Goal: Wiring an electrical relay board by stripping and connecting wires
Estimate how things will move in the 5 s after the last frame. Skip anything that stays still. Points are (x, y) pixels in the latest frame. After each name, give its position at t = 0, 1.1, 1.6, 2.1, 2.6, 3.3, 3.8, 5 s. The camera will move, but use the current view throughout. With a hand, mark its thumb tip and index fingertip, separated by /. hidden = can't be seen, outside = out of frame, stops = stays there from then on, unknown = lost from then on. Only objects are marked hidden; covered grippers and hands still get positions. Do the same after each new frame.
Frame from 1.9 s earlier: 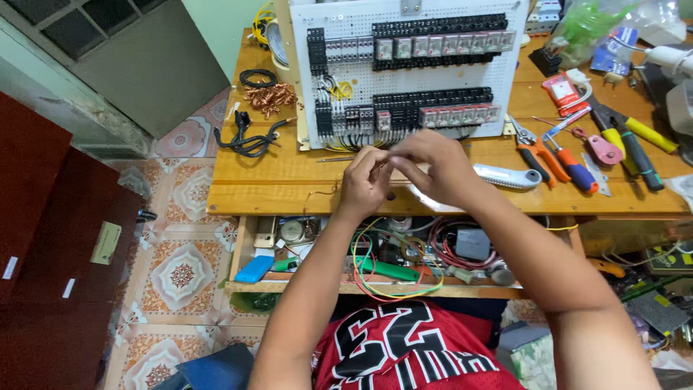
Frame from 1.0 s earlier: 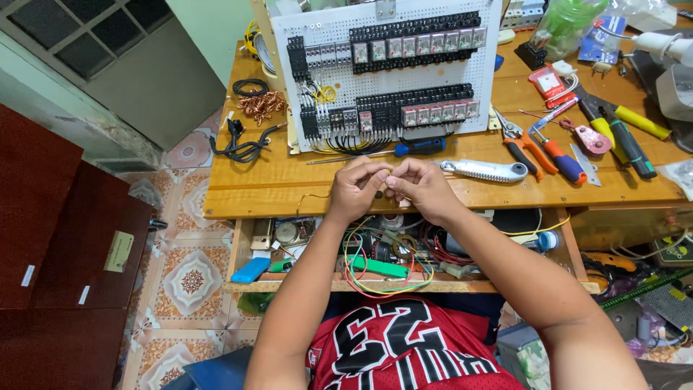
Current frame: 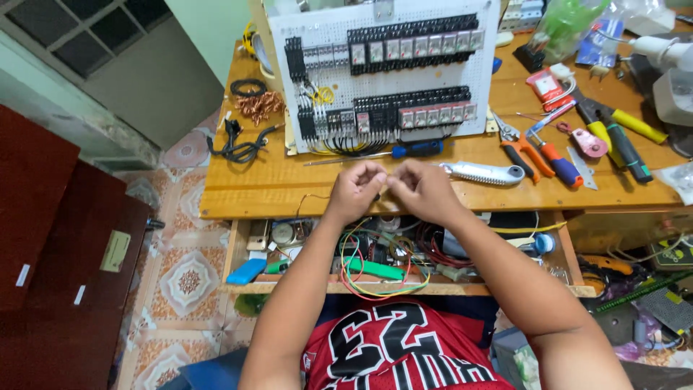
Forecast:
thin yellow wire with stripped copper end: (390, 179) (386, 180) (447, 182) (391, 173) (468, 204) (493, 220) (382, 173) (391, 196)
left hand: (384, 175)/(387, 171) (389, 178)/(374, 178) (387, 167)/(364, 177) (388, 170)/(387, 167) (380, 187)/(371, 191) (376, 182)/(376, 180) (384, 173)/(386, 176) (387, 181)/(379, 177)
right hand: (389, 183)/(394, 181) (391, 176)/(391, 190) (399, 161)/(390, 168) (396, 161)/(396, 177) (213, 117)/(225, 121) (202, 112)/(209, 112) (385, 170)/(380, 165) (386, 187)/(388, 180)

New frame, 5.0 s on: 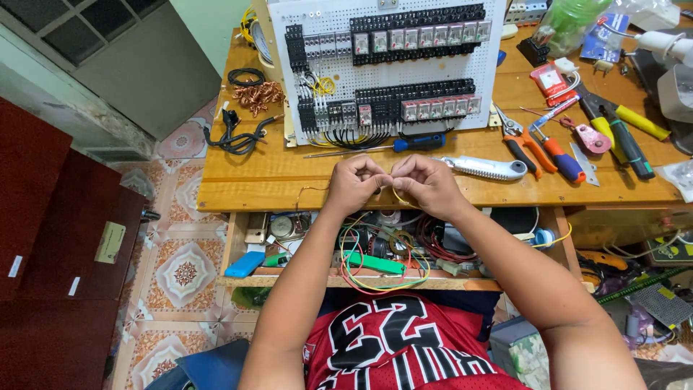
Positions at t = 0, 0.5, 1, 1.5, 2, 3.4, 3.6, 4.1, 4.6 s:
thin yellow wire with stripped copper end: (396, 193) (385, 174) (410, 196) (380, 173) (369, 168) (327, 177) (375, 156) (389, 173) (393, 167)
left hand: (393, 177)/(384, 173) (384, 160)/(374, 162) (390, 172)/(386, 167) (386, 157)/(381, 155) (383, 161)/(384, 149) (382, 165)/(371, 166) (384, 159)/(372, 163) (391, 161)/(384, 164) (389, 165)/(394, 161)
right hand: (392, 184)/(394, 176) (385, 171)/(391, 172) (392, 175)/(397, 171) (382, 177)/(393, 181) (370, 167)/(377, 173) (296, 135)/(300, 133) (378, 156)/(377, 150) (389, 178)/(391, 177) (393, 173)/(393, 176)

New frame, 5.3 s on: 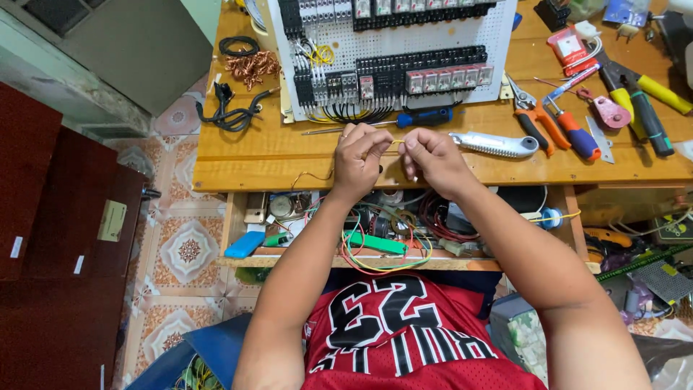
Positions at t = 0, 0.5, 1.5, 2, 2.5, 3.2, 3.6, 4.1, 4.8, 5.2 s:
thin yellow wire with stripped copper end: (398, 142) (402, 150) (425, 135) (416, 141) (421, 134) (407, 140) (404, 144) (400, 155) (400, 129) (395, 147)
left hand: (389, 137)/(393, 139) (398, 150)/(404, 148) (390, 146)/(398, 150) (385, 138)/(393, 138) (396, 144)/(397, 141) (396, 149)/(403, 145) (393, 149)/(404, 146) (393, 148)/(402, 146) (367, 130)/(376, 127) (390, 145)/(390, 140)
right hand: (406, 139)/(399, 152) (407, 143)/(409, 150) (398, 159)/(409, 165) (390, 169)/(406, 172) (399, 148)/(403, 167) (401, 152)/(406, 165) (402, 155)/(407, 167) (407, 157)/(413, 169) (428, 141)/(431, 154) (400, 145)/(395, 139)

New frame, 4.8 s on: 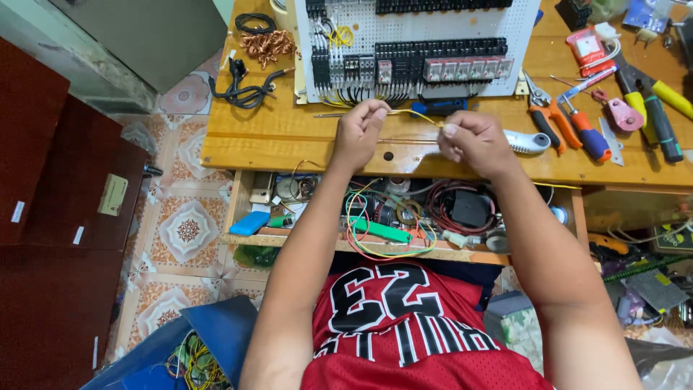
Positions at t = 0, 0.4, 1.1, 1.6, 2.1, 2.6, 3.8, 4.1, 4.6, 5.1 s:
thin yellow wire with stripped copper end: (417, 114) (410, 131) (426, 167) (427, 173) (421, 158) (417, 169) (432, 166) (439, 173) (418, 114) (400, 103)
left hand: (383, 113)/(392, 111) (406, 129)/(406, 124) (409, 139)/(401, 133) (408, 138)/(400, 132) (418, 136)/(412, 135) (421, 130)/(408, 137) (430, 141)/(423, 119) (435, 146)/(405, 147) (424, 125)/(392, 151) (392, 111)/(392, 107)
right hand: (444, 128)/(446, 141) (415, 131)/(410, 124) (410, 143)/(405, 135) (412, 141)/(408, 138) (424, 120)/(418, 125) (430, 119)/(424, 123) (430, 120)/(430, 116) (426, 123)/(426, 123) (426, 100)/(424, 106) (411, 70)/(412, 73)

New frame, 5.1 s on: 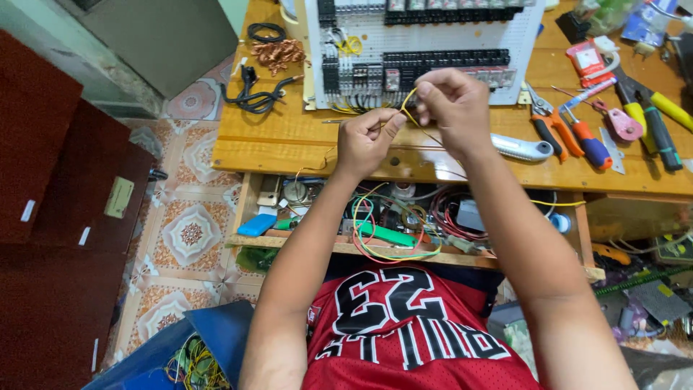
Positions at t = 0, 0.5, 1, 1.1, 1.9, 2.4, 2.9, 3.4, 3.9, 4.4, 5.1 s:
thin yellow wire with stripped copper end: (409, 113) (547, 202) (524, 183) (391, 121) (484, 168) (439, 149) (450, 147) (440, 105) (449, 109) (470, 144) (445, 130)
left hand: (402, 121)/(401, 117) (384, 131)/(378, 139) (375, 126)/(371, 133) (377, 121)/(378, 127) (451, 134)/(449, 147) (430, 119)/(431, 139) (439, 118)/(444, 140) (430, 108)/(441, 129) (436, 112)/(439, 131) (440, 117)/(439, 130) (418, 117)/(418, 119)
right hand: (421, 82)/(422, 85) (250, 49)/(249, 51) (221, 46)/(217, 34) (247, 47)/(246, 43) (454, 137)/(452, 127) (435, 122)/(438, 120) (452, 107)/(452, 110) (453, 86)/(450, 92) (459, 83)/(458, 88) (454, 107)/(448, 109) (455, 119)/(460, 115)

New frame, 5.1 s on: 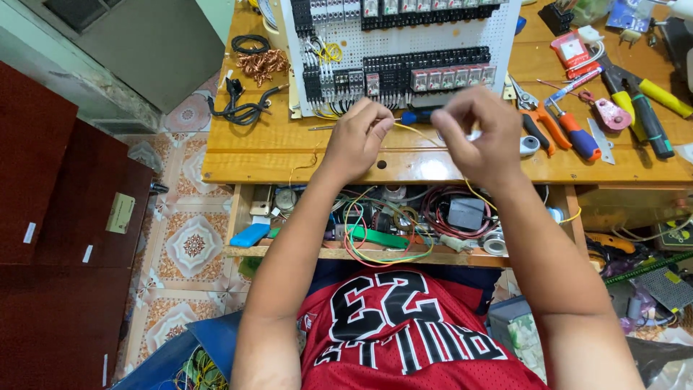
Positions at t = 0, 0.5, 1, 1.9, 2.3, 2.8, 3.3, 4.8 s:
thin yellow wire with stripped copper end: (420, 132) (434, 131) (431, 137) (386, 135) (440, 142) (488, 190) (381, 125) (388, 142)
left hand: (393, 121)/(393, 123) (399, 143)/(399, 142) (400, 139)/(400, 139) (394, 135)/(387, 133) (374, 148)/(362, 154) (370, 144)/(362, 153) (390, 135)/(383, 133) (391, 126)/(392, 134)
right hand: (427, 121)/(432, 116) (396, 143)/(397, 153) (398, 150)/(402, 164) (361, 98)/(362, 101) (222, 66)/(223, 74) (179, 79)/(160, 46) (393, 125)/(388, 121) (388, 150)/(393, 147)

